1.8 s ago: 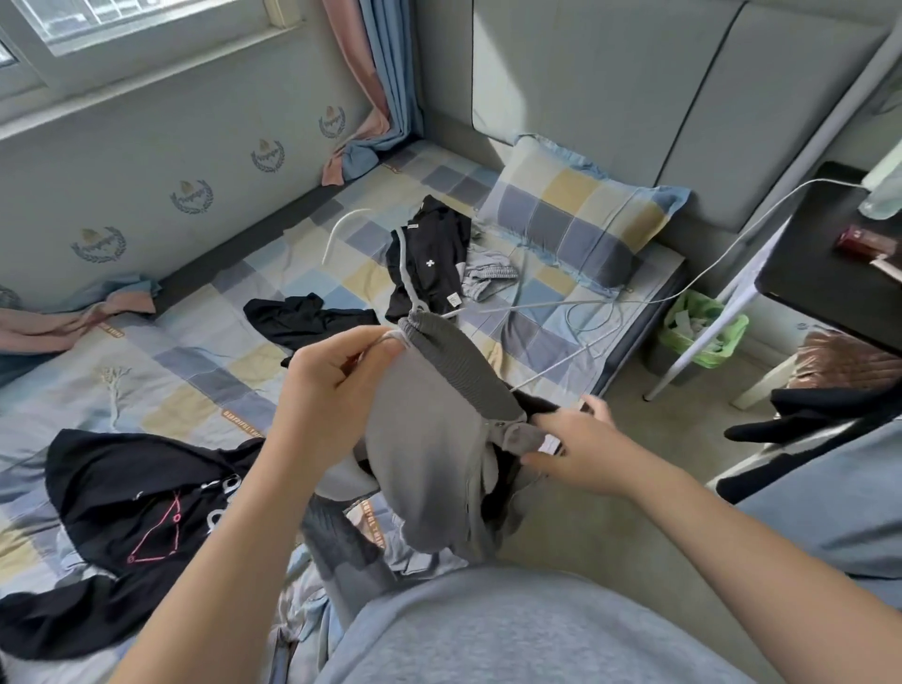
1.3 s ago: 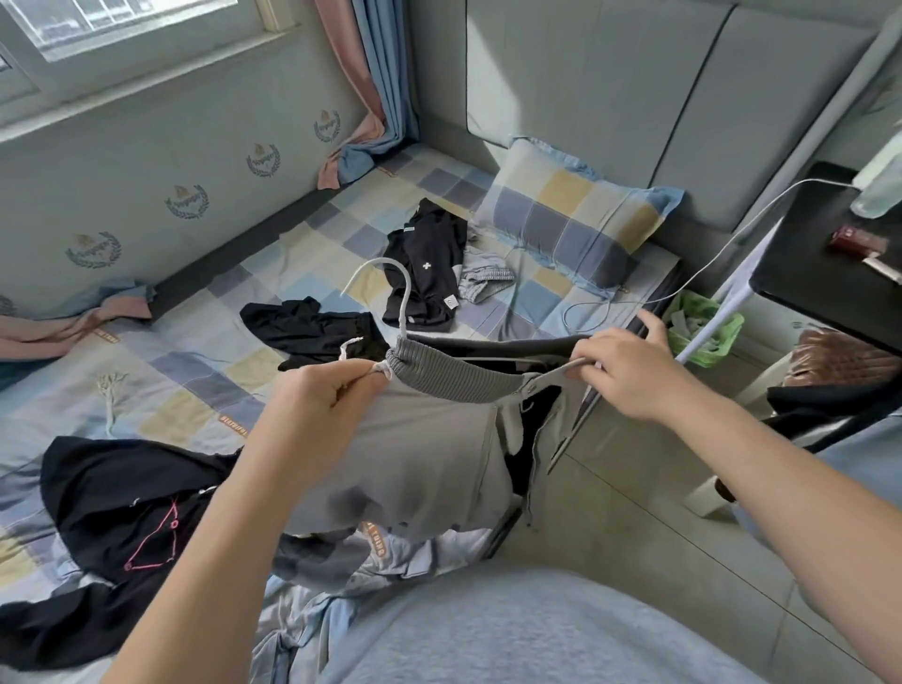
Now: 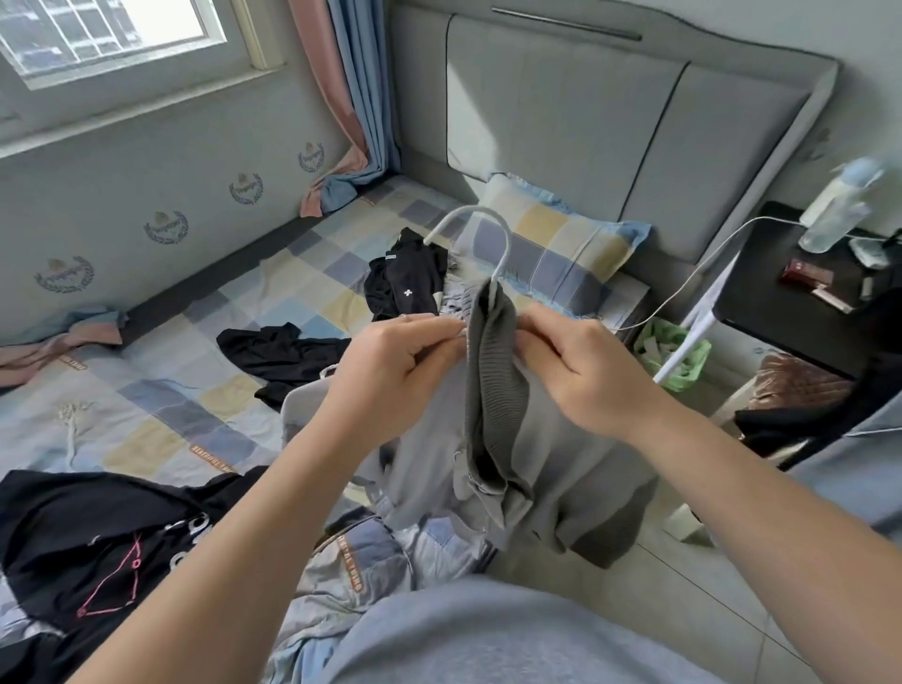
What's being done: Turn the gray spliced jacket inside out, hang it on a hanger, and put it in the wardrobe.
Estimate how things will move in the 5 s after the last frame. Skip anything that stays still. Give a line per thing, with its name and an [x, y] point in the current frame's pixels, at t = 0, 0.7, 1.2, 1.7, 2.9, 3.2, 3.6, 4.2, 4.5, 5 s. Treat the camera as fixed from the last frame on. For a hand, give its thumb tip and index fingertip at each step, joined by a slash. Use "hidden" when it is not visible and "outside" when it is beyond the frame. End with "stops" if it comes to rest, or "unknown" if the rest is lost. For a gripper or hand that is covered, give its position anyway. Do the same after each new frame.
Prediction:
gray spliced jacket: [493, 451] [487, 448] [464, 421] [476, 418] [498, 461] [490, 475] [530, 469] [779, 494] outside outside
white clothes hanger: [498, 271] [540, 292] [462, 262] [408, 269] [557, 303] [551, 315] [556, 314] [866, 336] outside outside
left hand: [460, 336]/[472, 331] [405, 292]/[419, 310] [390, 265]/[388, 297] [345, 282]/[348, 313] [314, 305]/[324, 320] [359, 337]/[368, 356] [428, 348]/[432, 345] [686, 361]/[687, 360] outside outside
right hand: [512, 329]/[517, 355] [544, 333]/[547, 350] [556, 333]/[559, 339] [637, 269]/[640, 275] [586, 350]/[595, 383] [583, 355]/[585, 382] [611, 387]/[603, 395] outside outside unknown

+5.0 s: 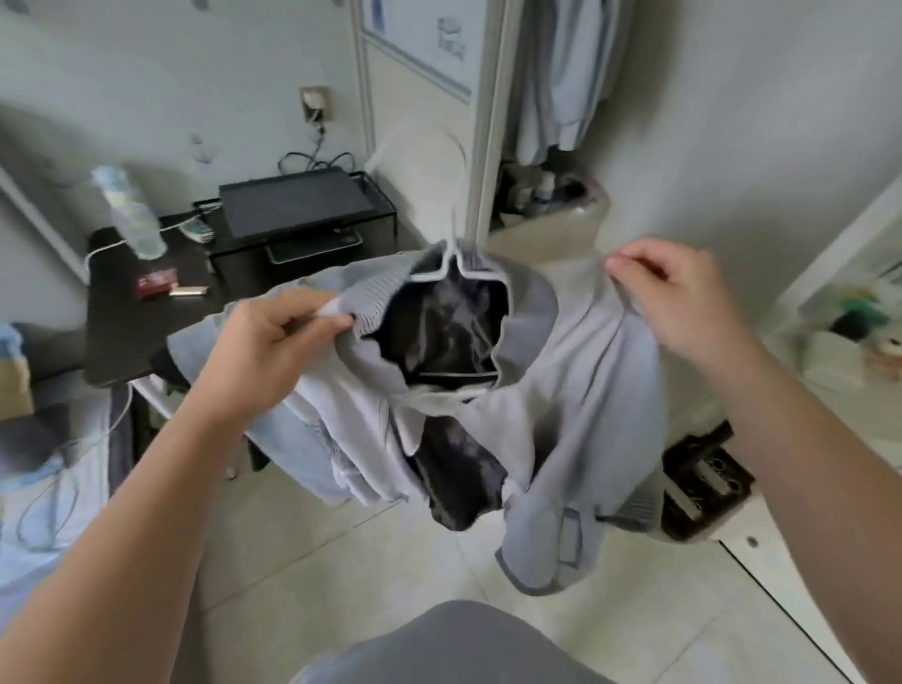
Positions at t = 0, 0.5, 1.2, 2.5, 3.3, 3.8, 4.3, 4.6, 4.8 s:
gray spliced jacket: [493, 409] [529, 347] [600, 346] outside outside outside outside outside outside
white clothes hanger: [452, 251] [561, 139] [693, 138] outside outside outside outside outside outside
left hand: [342, 317]/[354, 324] [493, 242]/[462, 244] [529, 242]/[529, 240] outside outside outside outside outside outside
right hand: [606, 261]/[596, 268] [677, 262]/[672, 281] [794, 275]/[760, 290] outside outside outside outside outside outside

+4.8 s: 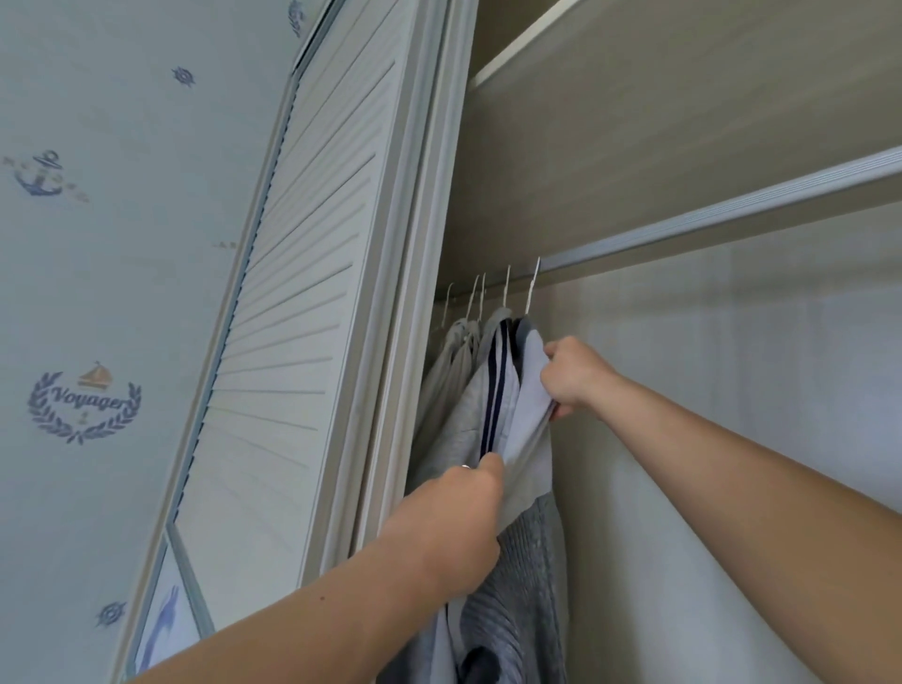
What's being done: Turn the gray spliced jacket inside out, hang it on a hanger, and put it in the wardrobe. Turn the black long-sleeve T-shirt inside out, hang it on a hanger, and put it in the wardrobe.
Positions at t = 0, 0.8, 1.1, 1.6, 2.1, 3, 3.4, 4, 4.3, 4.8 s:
gray spliced jacket: [521, 529] outside outside hidden hidden hidden hidden hidden hidden hidden
right hand: [560, 376]/[550, 362] outside unknown

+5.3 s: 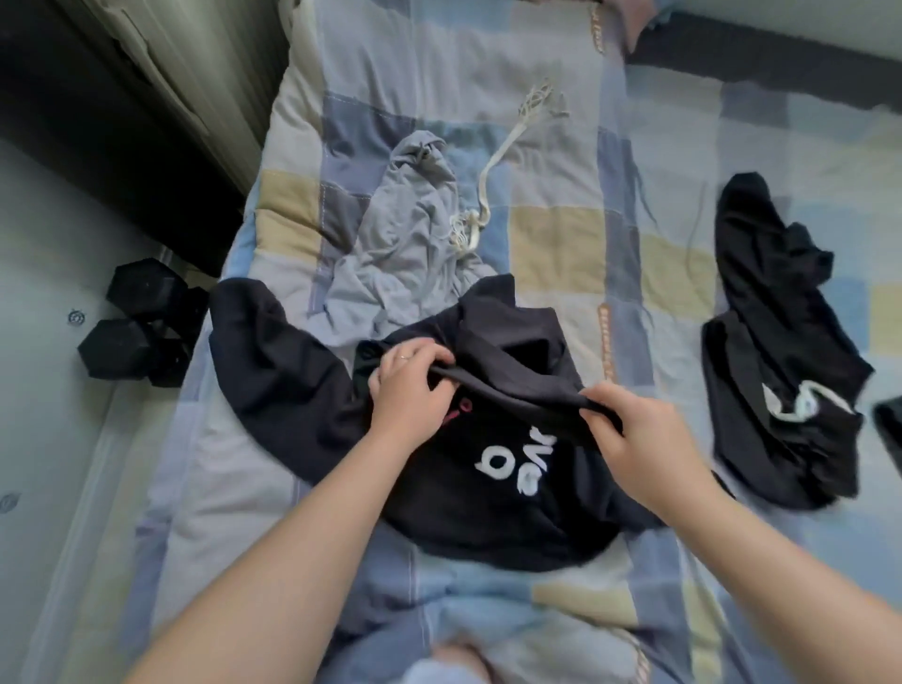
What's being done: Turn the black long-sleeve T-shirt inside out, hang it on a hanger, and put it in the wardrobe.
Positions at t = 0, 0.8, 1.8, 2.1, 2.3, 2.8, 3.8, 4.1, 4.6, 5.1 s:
black long-sleeve T-shirt: [479, 437] outside hidden hidden hidden hidden hidden hidden hidden hidden
left hand: [449, 383]/[454, 362] outside unknown

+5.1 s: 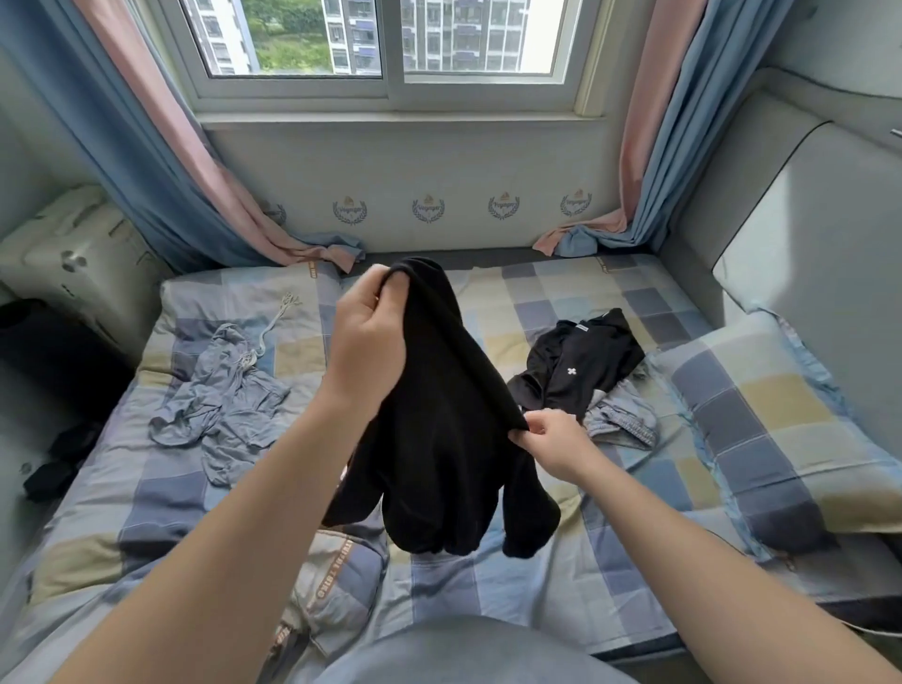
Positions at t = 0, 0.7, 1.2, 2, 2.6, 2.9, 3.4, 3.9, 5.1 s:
black long-sleeve T-shirt: [437, 423] [516, 481] [460, 483] [455, 450] [508, 486] [456, 472] [407, 484] [504, 513] [509, 518]
left hand: [398, 273]/[413, 300] [506, 445]/[509, 416] [443, 341]/[442, 378] [362, 308]/[375, 314] [475, 427]/[479, 440] [416, 340]/[431, 363] [376, 328]/[389, 331] [478, 468]/[473, 477] [433, 453]/[434, 446]
right hand: [512, 434]/[518, 448] [504, 321]/[503, 350] [560, 353]/[562, 344] [531, 386]/[537, 411] [549, 315]/[534, 319] [542, 343]/[534, 322] [464, 436]/[465, 450] [492, 376]/[478, 386] [512, 403]/[505, 404]

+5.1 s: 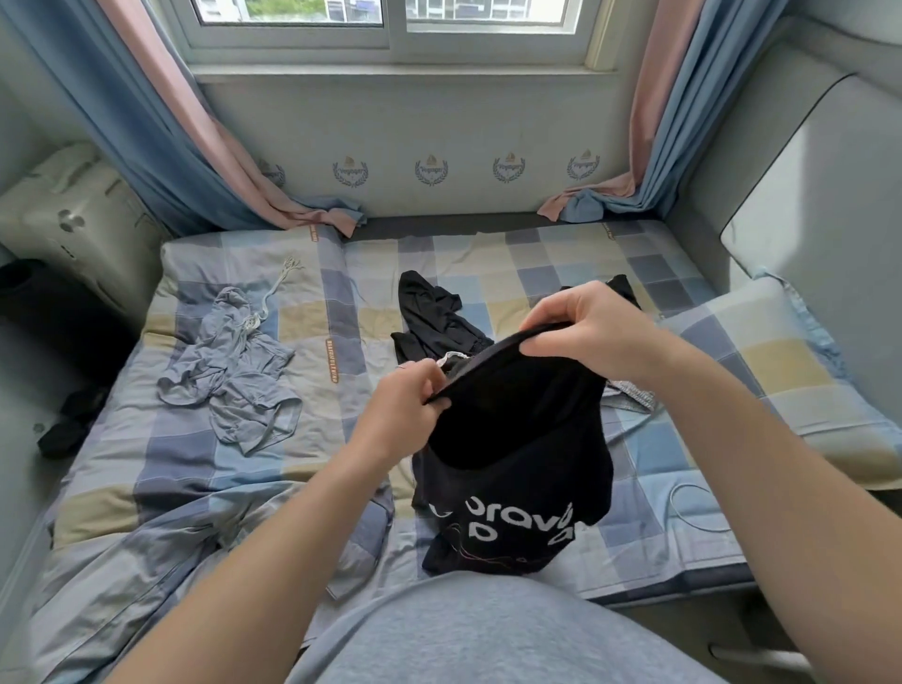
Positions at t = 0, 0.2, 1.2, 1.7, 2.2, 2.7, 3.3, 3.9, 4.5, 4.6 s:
black long-sleeve T-shirt: [514, 458] [505, 457] [465, 425] [478, 418] [489, 435] [520, 644] outside hidden hidden hidden
left hand: [440, 401]/[441, 393] [390, 402]/[402, 393] [387, 400]/[406, 380] [402, 333]/[414, 347] [459, 315]/[458, 325] [512, 486]/[482, 496] outside unknown
right hand: [520, 346]/[514, 346] [560, 329]/[556, 329] [529, 317]/[511, 314] [599, 378]/[566, 367] [640, 383]/[637, 393] outside unknown

